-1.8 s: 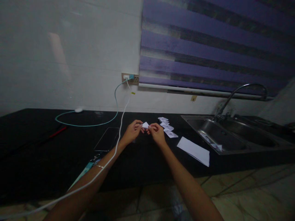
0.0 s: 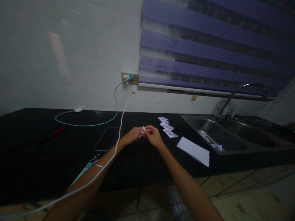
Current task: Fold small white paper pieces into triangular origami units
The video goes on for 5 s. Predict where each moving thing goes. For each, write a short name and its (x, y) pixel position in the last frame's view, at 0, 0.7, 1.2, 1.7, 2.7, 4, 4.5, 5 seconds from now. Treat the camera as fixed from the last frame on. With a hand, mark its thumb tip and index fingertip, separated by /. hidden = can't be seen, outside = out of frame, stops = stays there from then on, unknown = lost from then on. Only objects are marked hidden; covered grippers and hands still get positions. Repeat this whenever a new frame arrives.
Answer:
small folded white paper origami: (142, 130) (140, 130) (142, 130) (143, 131) (142, 131) (144, 130) (146, 125) (145, 126)
left hand: (144, 128)/(144, 136) (145, 130)/(143, 137) (145, 131)/(144, 138) (144, 131)/(144, 128) (145, 131)/(143, 137) (144, 128)/(143, 134) (141, 123)/(143, 128) (140, 125)/(143, 127)
right hand: (143, 130)/(144, 130) (142, 135)/(143, 134) (143, 134)/(143, 134) (145, 132)/(145, 134) (147, 130)/(145, 127) (146, 129)/(144, 130) (151, 125)/(150, 125) (148, 125)/(148, 124)

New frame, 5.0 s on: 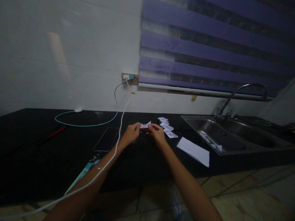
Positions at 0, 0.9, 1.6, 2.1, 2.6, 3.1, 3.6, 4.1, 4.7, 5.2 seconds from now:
small folded white paper origami: (145, 126) (145, 127) (145, 128) (144, 131) (143, 134) (141, 134) (148, 138) (154, 141) (171, 138) (174, 138)
left hand: (141, 125)/(143, 128) (145, 127)/(144, 132) (144, 125)/(144, 136) (144, 128)/(143, 135) (144, 129)/(143, 136) (143, 129)/(143, 134) (146, 135)/(147, 138) (146, 130)/(148, 138) (147, 131)/(148, 140) (147, 133)/(147, 141)
right hand: (148, 126)/(148, 125) (148, 128)/(149, 125) (146, 129)/(147, 129) (145, 132)/(144, 130) (144, 135)/(143, 134) (143, 136)/(142, 135) (149, 140)/(146, 139) (160, 142)/(157, 143) (177, 141)/(171, 138) (187, 154)/(186, 146)

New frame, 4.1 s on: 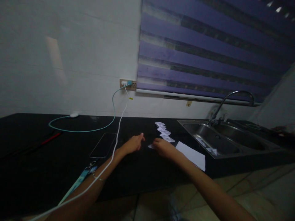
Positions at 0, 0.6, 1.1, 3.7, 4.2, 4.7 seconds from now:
small folded white paper origami: (151, 146) (168, 143) stops
white paper sheet: (192, 155) (189, 154) (187, 153) (143, 144) (150, 140) (191, 152)
right hand: (157, 147)/(154, 148) (173, 145)/(168, 143) (184, 158)/(182, 150) (143, 132)/(142, 132) (153, 128)/(151, 128) (188, 141)/(188, 144)

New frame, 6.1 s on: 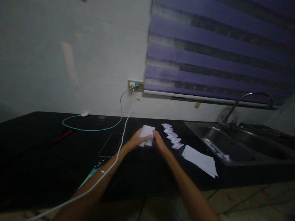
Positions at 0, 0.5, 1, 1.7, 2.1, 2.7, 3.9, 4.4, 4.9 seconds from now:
left hand: (151, 136)/(149, 131) (151, 144)/(147, 132) (150, 138)/(151, 136) (151, 138)/(150, 136) (151, 137)/(151, 136) (150, 139)/(149, 141) (145, 132)/(143, 143) (145, 132)/(144, 139) (143, 130)/(143, 137)

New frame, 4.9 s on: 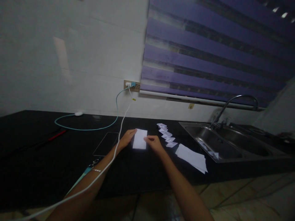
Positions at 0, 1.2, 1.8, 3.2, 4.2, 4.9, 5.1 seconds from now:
right hand: (145, 138)/(144, 143) (147, 138)/(145, 135) (149, 136)/(146, 134) (144, 139)/(143, 140) (140, 146)/(142, 133) (146, 138)/(143, 137) (148, 136)/(145, 135)

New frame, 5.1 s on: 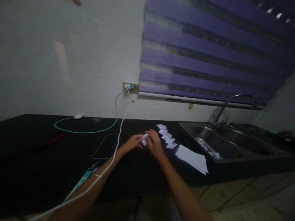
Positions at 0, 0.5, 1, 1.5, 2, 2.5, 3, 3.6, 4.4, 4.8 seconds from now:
left hand: (145, 138)/(146, 140) (147, 139)/(148, 141) (144, 135)/(146, 141) (147, 138)/(147, 144) (148, 138)/(148, 143) (148, 138)/(148, 145) (147, 138)/(146, 147) (146, 137)/(146, 146) (145, 136)/(146, 142) (143, 135)/(142, 142)
right hand: (148, 137)/(145, 136) (150, 135)/(148, 136) (150, 135)/(147, 133) (151, 135)/(149, 136) (151, 134)/(150, 135) (150, 134)/(149, 135) (151, 133)/(150, 134) (150, 133)/(151, 133) (145, 136)/(148, 133) (145, 137)/(144, 136)

